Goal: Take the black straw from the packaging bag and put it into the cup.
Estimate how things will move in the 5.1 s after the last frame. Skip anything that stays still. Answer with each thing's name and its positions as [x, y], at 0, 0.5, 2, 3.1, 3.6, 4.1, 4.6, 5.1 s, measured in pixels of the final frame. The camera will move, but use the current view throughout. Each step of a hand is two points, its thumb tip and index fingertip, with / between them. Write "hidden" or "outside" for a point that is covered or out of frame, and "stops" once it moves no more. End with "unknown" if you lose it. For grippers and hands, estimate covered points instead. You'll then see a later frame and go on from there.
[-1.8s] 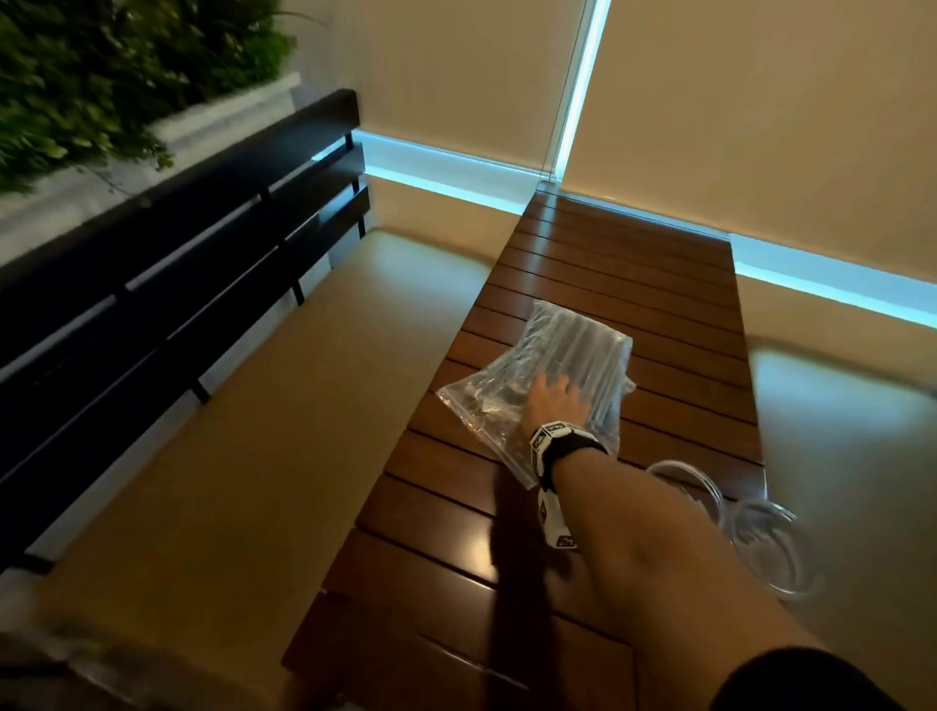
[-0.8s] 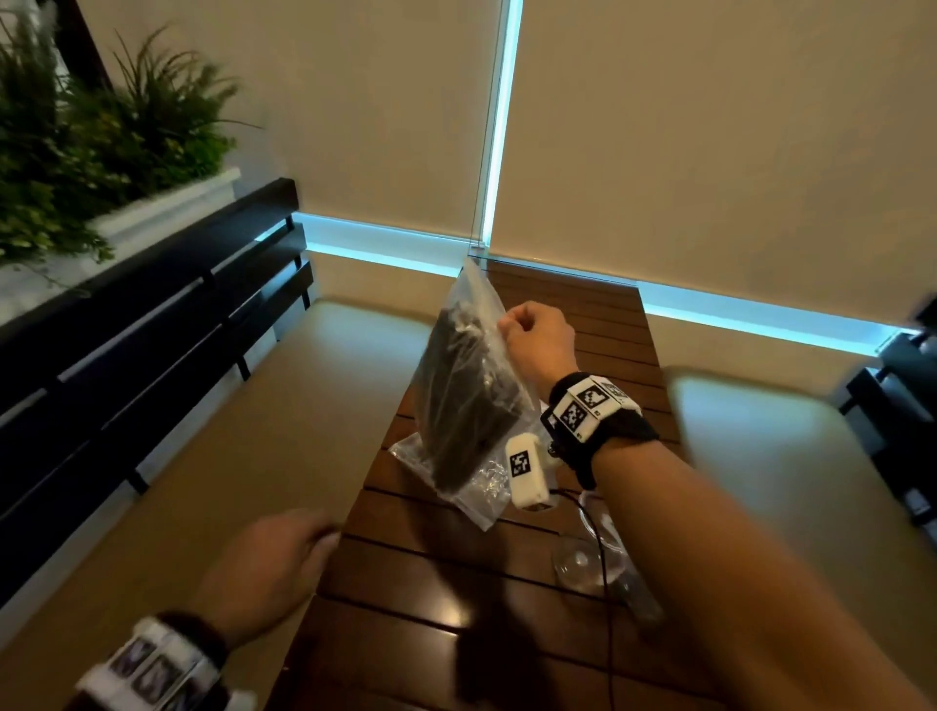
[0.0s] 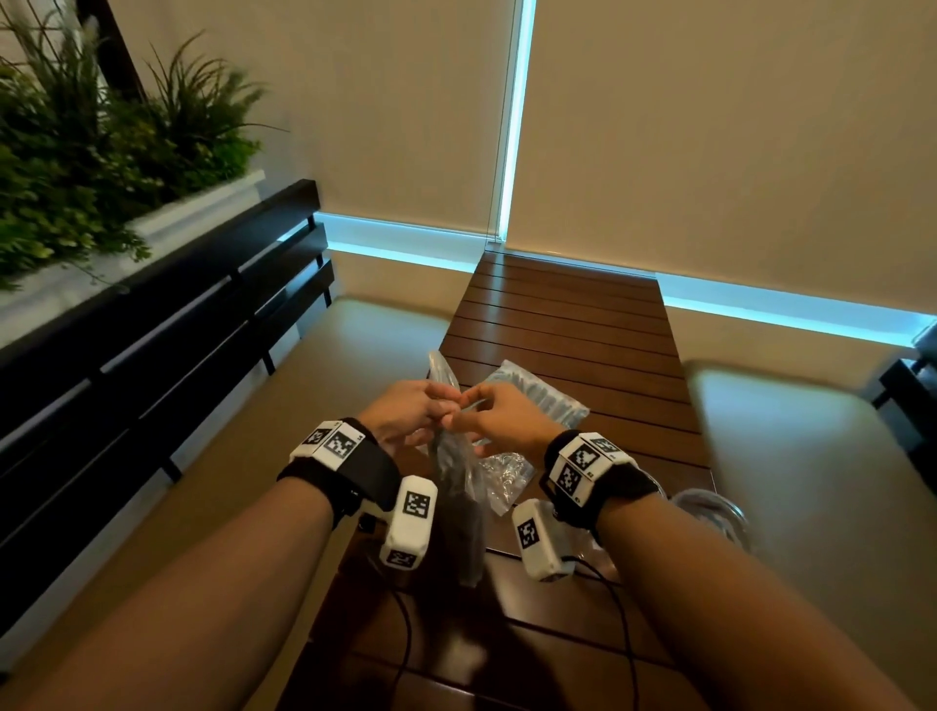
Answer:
clear zip bag of black straws: [457, 484] [461, 481] [456, 478] [439, 525] [455, 530] [484, 482] [565, 471] [621, 490]
bunch of black straws: hidden hidden hidden hidden hidden [495, 434] [604, 333] [629, 327]
left hand: [447, 412]/[455, 405] [447, 403]/[452, 401] [391, 417]/[413, 385] [451, 468]/[490, 432] [472, 472]/[509, 441] [484, 430]/[495, 402] [581, 409]/[579, 382] [637, 357]/[609, 370]
right hand: [444, 420]/[454, 409] [445, 406]/[451, 412] [525, 402]/[544, 412] unknown

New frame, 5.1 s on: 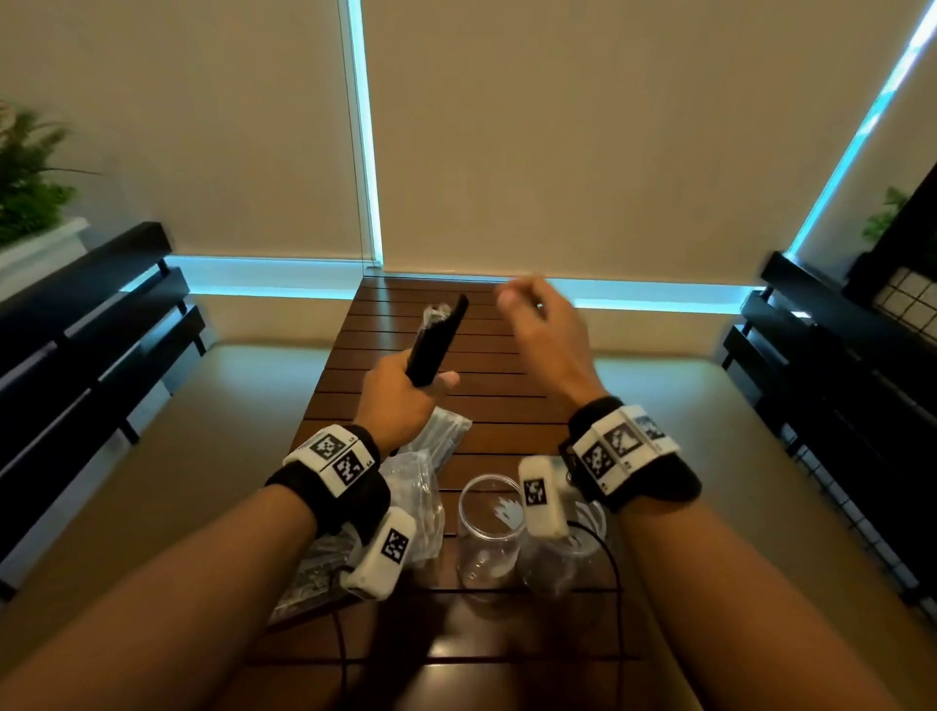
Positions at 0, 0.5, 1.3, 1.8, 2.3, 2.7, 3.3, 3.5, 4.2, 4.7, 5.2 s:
clear zip bag of black straws: [398, 506] [398, 506] [398, 506] [398, 506] [398, 506] [330, 519] [315, 506] [335, 515] [231, 604] [283, 568] [383, 515]
empty clear plastic cup: [490, 528] [490, 528] [494, 510] [494, 480] [487, 473] stops
bunch of black straws: [432, 349] [497, 345] [589, 461] [543, 502] [518, 516] [527, 517] stops
bunch of black straws: hidden hidden hidden hidden hidden hidden hidden hidden hidden [324, 519] [454, 452]
left hand: [454, 374]/[431, 391] [501, 376]/[505, 369] [487, 512]/[493, 515] [485, 488]/[496, 485] [470, 480]/[464, 470] [438, 503]/[394, 479] [402, 478]/[392, 484] [360, 460]/[361, 468] [297, 491]/[301, 480] [306, 462]/[313, 463] [376, 451]/[376, 459]
right hand: [505, 295]/[496, 292] [451, 347]/[481, 336] [581, 407]/[601, 419] [525, 489]/[537, 494] [489, 484]/[517, 472] [469, 469]/[476, 480] [427, 479]/[430, 489] [390, 497]/[383, 500] [327, 541]/[336, 529] [326, 522]/[326, 509] [492, 457]/[514, 462]

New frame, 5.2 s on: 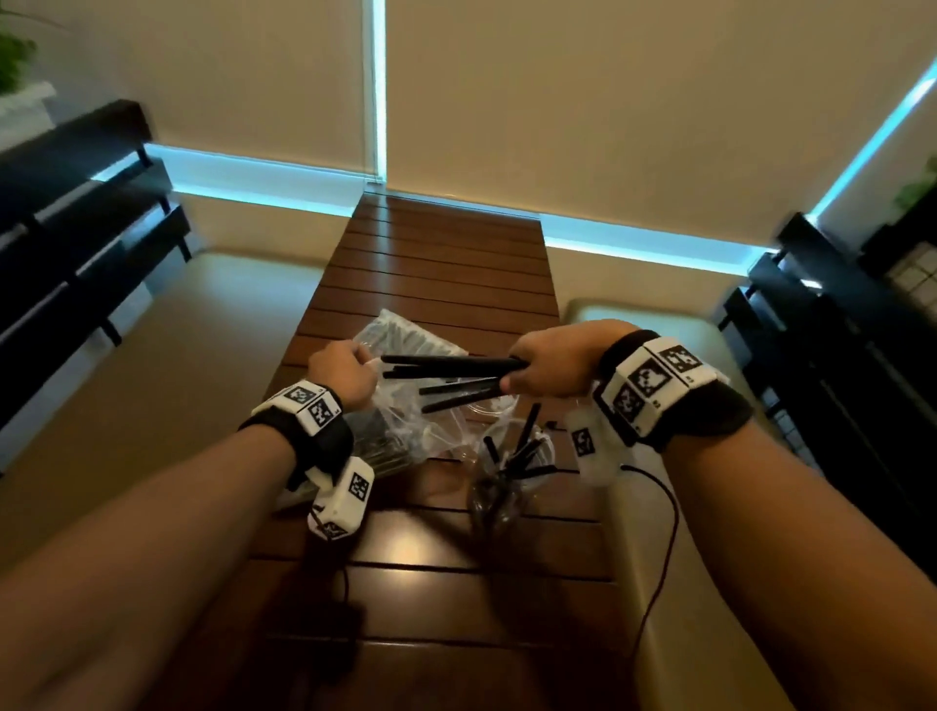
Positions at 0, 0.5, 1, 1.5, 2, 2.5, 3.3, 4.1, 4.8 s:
clear zip bag of black straws: [384, 428] [435, 447] [435, 447] [435, 447] [435, 447] [435, 447] [445, 435] [262, 461] [242, 478]
bunch of black straws: [461, 374] [469, 277] [540, 327] [602, 340] [543, 434] [498, 439] hidden hidden hidden
left hand: [376, 368]/[376, 376] [523, 287]/[511, 299] [566, 342]/[558, 341] [518, 398]/[526, 357] [490, 434]/[480, 439] [484, 431]/[477, 443] [407, 407]/[402, 409] [340, 394]/[349, 391] [315, 391]/[327, 385]
right hand: [500, 382]/[521, 390] [480, 370]/[485, 339] [536, 240]/[528, 262] [612, 297]/[617, 305] [524, 416]/[539, 417] [504, 416]/[497, 399] [441, 394]/[441, 408] [336, 440]/[349, 437] [329, 463]/[331, 453]

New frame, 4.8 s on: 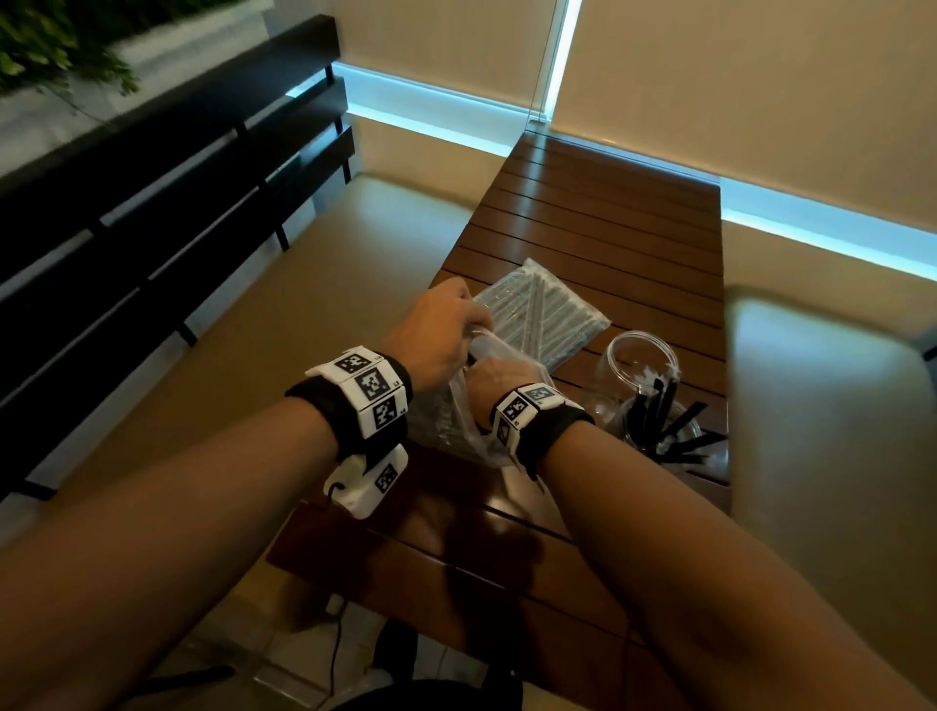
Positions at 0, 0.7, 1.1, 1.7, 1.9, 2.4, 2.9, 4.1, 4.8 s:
clear zip bag of black straws: [457, 408] [524, 394] [554, 387] [583, 421] stops
bunch of black straws: hidden [548, 352] [647, 272] [626, 223] [619, 237] [705, 267] [769, 306] [695, 408] [653, 408]
clear straw wrapper: hidden hidden [580, 264] [582, 176] [578, 174] [666, 216] [722, 278] [618, 544] [618, 544]
left hand: [482, 331]/[493, 327] [521, 311]/[527, 310] [533, 329]/[542, 331] [675, 236]/[666, 250] [673, 232]/[646, 253] [682, 299]/[681, 316] [773, 354]/[703, 348] [623, 429]/[618, 420] [627, 416]/[616, 424]
right hand: [472, 402]/[472, 393] [558, 364]/[578, 365] [669, 300]/[686, 327] [615, 311]/[615, 297] [668, 269]/[676, 240] [689, 230]/[715, 219] [778, 228]/[789, 257] [714, 361]/[711, 381] [655, 388]/[662, 359]

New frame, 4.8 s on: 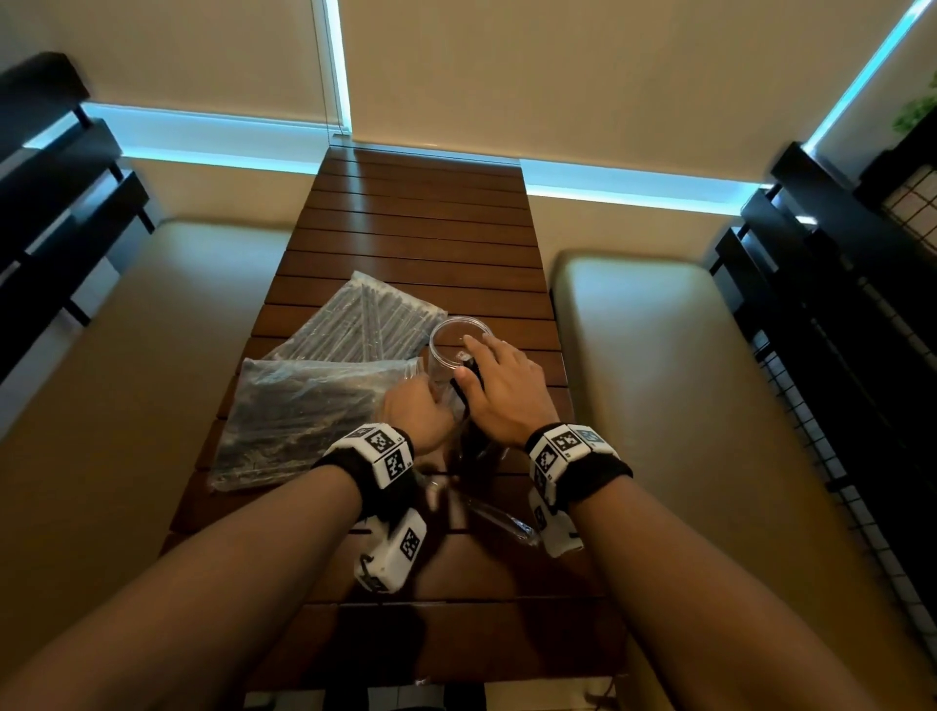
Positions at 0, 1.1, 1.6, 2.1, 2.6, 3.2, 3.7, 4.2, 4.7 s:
clear zip bag of black straws: [305, 418] [258, 410] [165, 452] [211, 444] [272, 421] [331, 399] [355, 405] [297, 411] [297, 411]
bunch of black straws: hidden hidden hidden hidden [323, 382] [356, 342] [422, 251] [390, 209] [436, 256]
left hand: [450, 399]/[441, 410] [296, 352]/[295, 358] [247, 359]/[261, 354] [250, 356]/[263, 352] [279, 344]/[288, 339] [314, 326]/[314, 330] [357, 346]/[363, 342] [438, 209]/[426, 238] [465, 274]/[442, 287]
right hand: [462, 366]/[467, 338] [321, 377]/[327, 389] unknown

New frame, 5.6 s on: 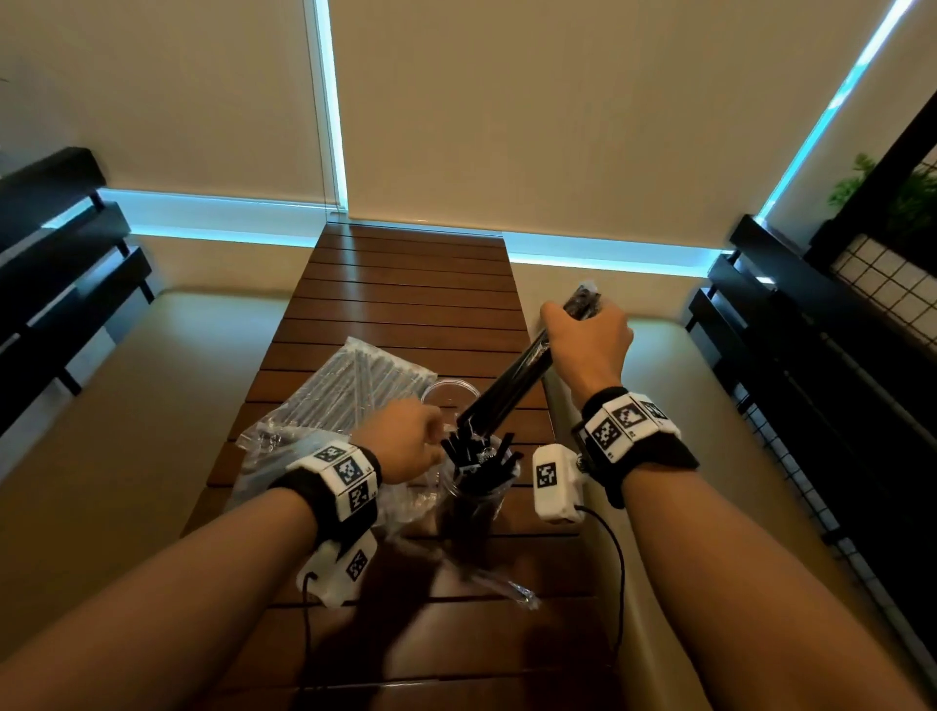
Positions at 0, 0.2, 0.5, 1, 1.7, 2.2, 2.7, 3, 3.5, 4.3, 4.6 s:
clear zip bag of black straws: [286, 476] [286, 476] [286, 476] [286, 476] [286, 476] [303, 476] [312, 476] [281, 489] [234, 510] [234, 508] [256, 493]
bunch of black straws: [523, 369] [520, 388] [509, 401] [475, 430] [454, 447] hidden hidden hidden hidden hidden hidden
left hand: [446, 451]/[439, 441] [458, 460]/[449, 456] [454, 455]/[449, 451] [451, 450]/[443, 456] [444, 454]/[438, 453] [400, 454]/[377, 418] [325, 405]/[328, 398] [284, 415]/[295, 388] [254, 433]/[257, 402] [250, 410]/[249, 395] [243, 404]/[242, 397]
right hand: [552, 305]/[565, 322] [546, 335]/[555, 349] [509, 369]/[517, 376] [459, 412]/[471, 421] [461, 410]/[454, 408] [442, 403]/[439, 401] [346, 444]/[352, 452] [290, 469]/[306, 444] [288, 479]/[299, 477] [282, 484]/[290, 457] [282, 481]/[294, 455]

